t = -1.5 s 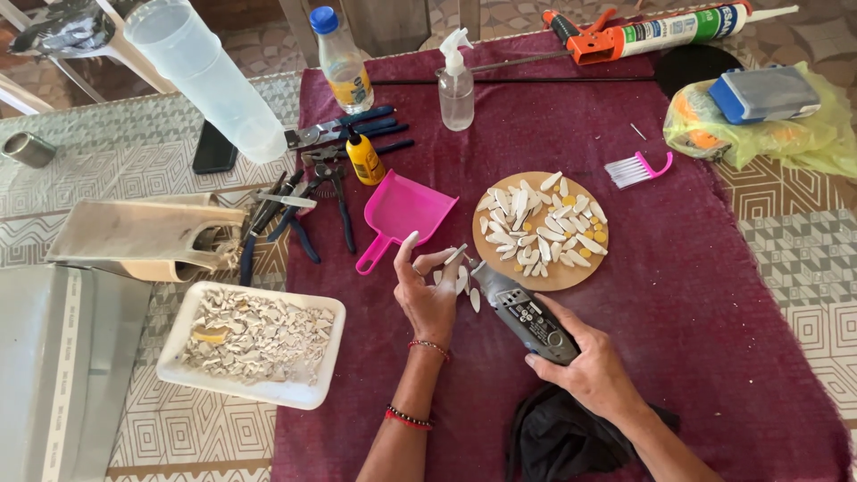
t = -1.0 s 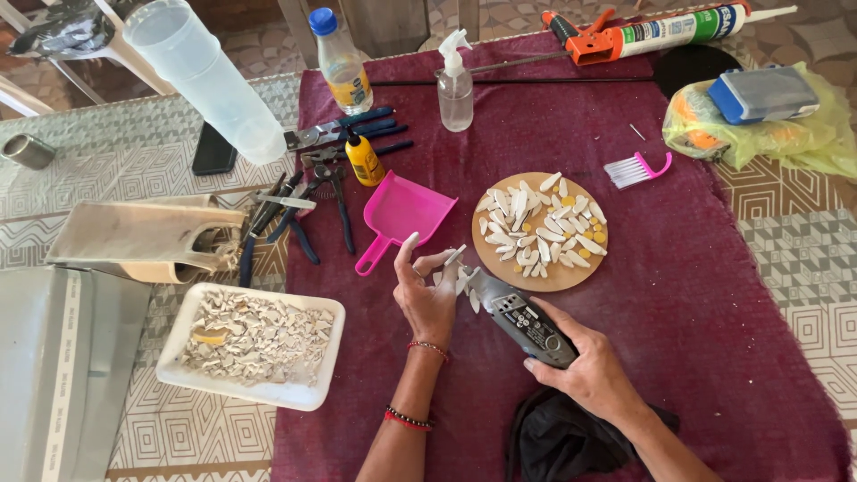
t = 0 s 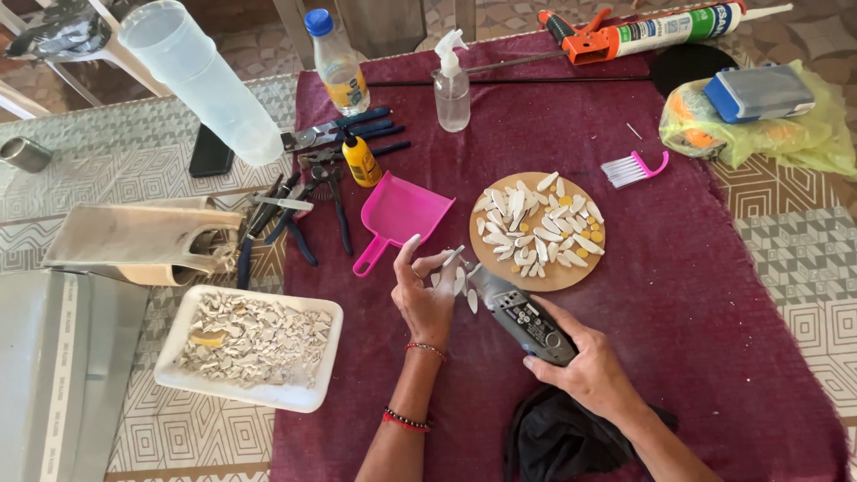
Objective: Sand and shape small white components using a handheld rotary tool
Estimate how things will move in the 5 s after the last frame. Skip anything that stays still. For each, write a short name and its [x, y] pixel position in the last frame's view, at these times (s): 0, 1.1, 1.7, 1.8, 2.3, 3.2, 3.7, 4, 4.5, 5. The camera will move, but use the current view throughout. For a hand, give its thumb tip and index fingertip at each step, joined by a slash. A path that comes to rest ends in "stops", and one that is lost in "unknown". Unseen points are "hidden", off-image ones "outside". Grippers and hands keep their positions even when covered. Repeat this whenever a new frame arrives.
left hand: [456, 257]/[415, 238] [453, 258]/[415, 239] [455, 258]/[417, 238] [455, 258]/[418, 239] [458, 257]/[418, 241] [455, 259]/[415, 238] [454, 259]/[417, 238] [457, 257]/[423, 236] [453, 254]/[447, 247] [461, 256]/[455, 253]

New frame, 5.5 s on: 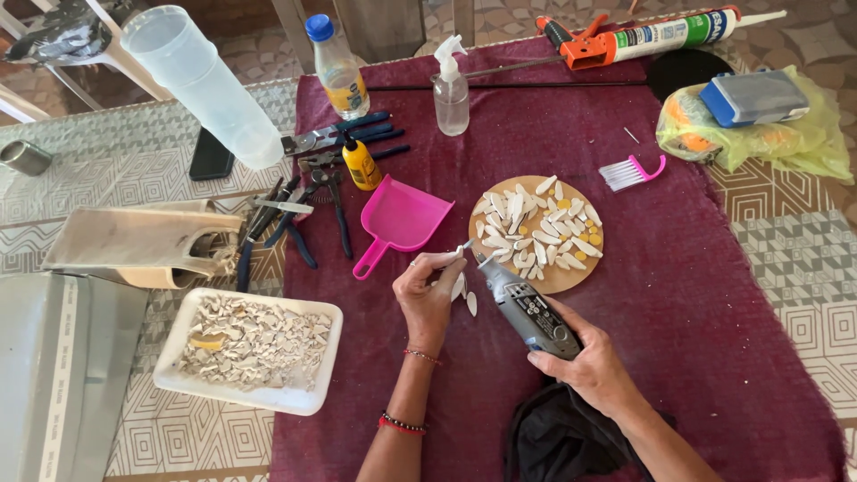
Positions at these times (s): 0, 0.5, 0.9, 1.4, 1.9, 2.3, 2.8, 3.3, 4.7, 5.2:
left hand: [465, 260]/[459, 258] [465, 262]/[461, 260] [464, 261]/[462, 261] [462, 261]/[463, 262] [461, 261]/[463, 263] [457, 261]/[460, 263] [458, 261]/[461, 263] [459, 261]/[462, 263] [455, 259]/[429, 252] [455, 259]/[431, 252]

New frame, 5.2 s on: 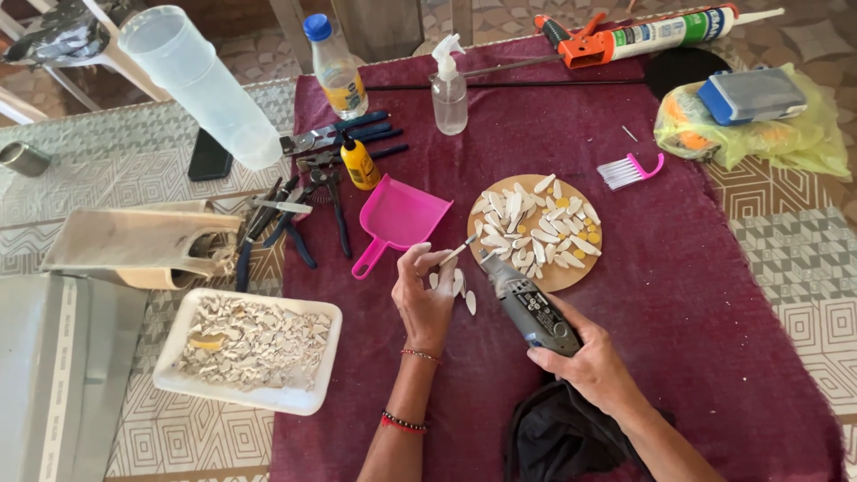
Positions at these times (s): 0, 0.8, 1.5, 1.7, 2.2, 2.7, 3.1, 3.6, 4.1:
left hand: [454, 258]/[429, 251] [453, 258]/[426, 251] [451, 258]/[431, 252] [450, 259]/[430, 251] [451, 258]/[432, 252] [452, 260]/[430, 252] [457, 257]/[438, 247] [458, 257]/[454, 254] [456, 258]/[456, 254]

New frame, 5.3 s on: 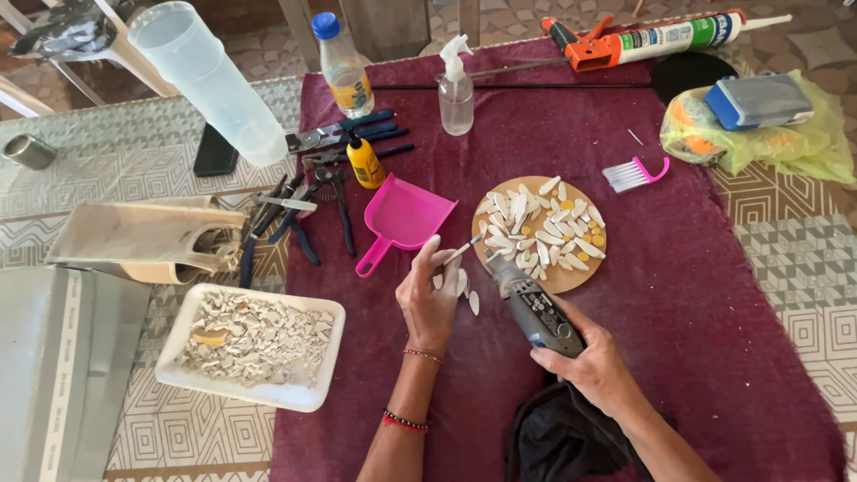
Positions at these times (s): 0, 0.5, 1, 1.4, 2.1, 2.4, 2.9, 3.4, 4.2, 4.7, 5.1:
gray handheld rotary tool: [534, 308] [531, 312] [533, 309] [535, 307] [535, 306] [535, 305] [538, 303] [608, 269] [608, 267] [581, 272] [546, 307]
small white petal-shaped piece: [458, 252] [459, 251] [462, 249] [456, 251] [457, 248] [456, 245] [449, 266] [459, 269] [475, 274] stops
small white petal-shaped piece: hidden hidden hidden hidden hidden hidden hidden hidden hidden [510, 221] [481, 242]
left hand: [457, 258]/[438, 241] [457, 258]/[437, 241] [456, 258]/[438, 244] [459, 258]/[447, 250] [450, 251]/[446, 237] [459, 254]/[456, 242] [462, 265]/[464, 260] [467, 251]/[474, 243] [533, 234]/[535, 239] [502, 230]/[506, 232] [474, 253]/[457, 242]
right hand: [535, 355]/[537, 300] [533, 359]/[535, 301] [535, 356]/[538, 302] [537, 352]/[539, 299] [538, 352]/[541, 300] [539, 352]/[542, 299] [545, 347]/[549, 292] [589, 314]/[602, 278] [588, 310]/[605, 273] [570, 316]/[594, 269] [545, 350]/[558, 296]

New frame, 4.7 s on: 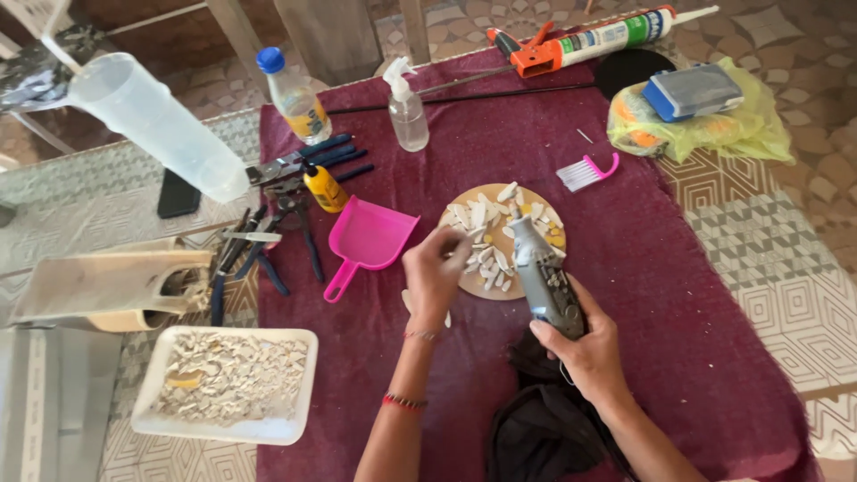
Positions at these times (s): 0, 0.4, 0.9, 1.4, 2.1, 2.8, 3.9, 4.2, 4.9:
gray handheld rotary tool: [544, 278] [514, 316] [504, 315] [504, 320] [497, 327] stops
small white petal-shaped piece: [471, 234] [445, 259] [428, 264] stops
left hand: [465, 244]/[468, 246] [439, 269]/[421, 261] [426, 273]/[397, 272] stops
right hand: [536, 323]/[556, 274] [517, 359]/[525, 303] [508, 360]/[515, 303] [508, 364]/[514, 304] [505, 373]/[507, 308] stops

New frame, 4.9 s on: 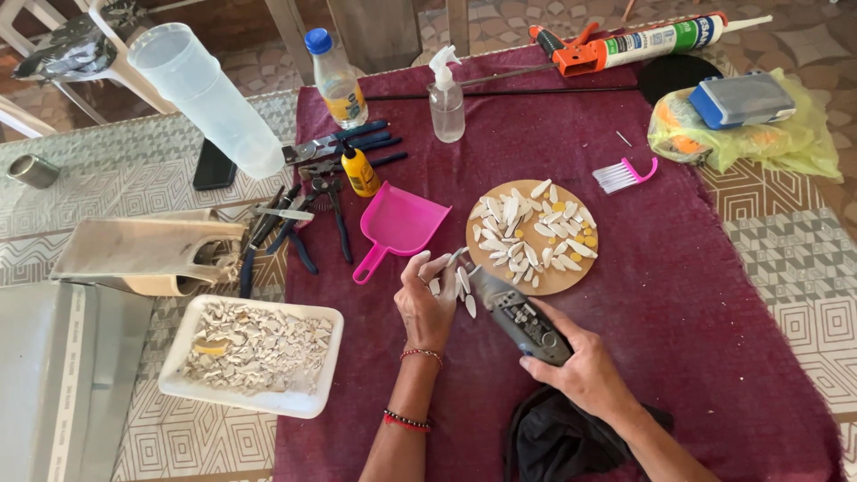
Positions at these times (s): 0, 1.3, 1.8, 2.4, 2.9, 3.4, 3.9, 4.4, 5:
left hand: [454, 264]/[427, 257] [449, 263]/[426, 258] [450, 263]/[428, 258] [451, 264]/[431, 258] [453, 265]/[435, 258] [451, 259]/[441, 253] [447, 258]/[437, 242] [438, 256]/[434, 245] [440, 259]/[437, 245]

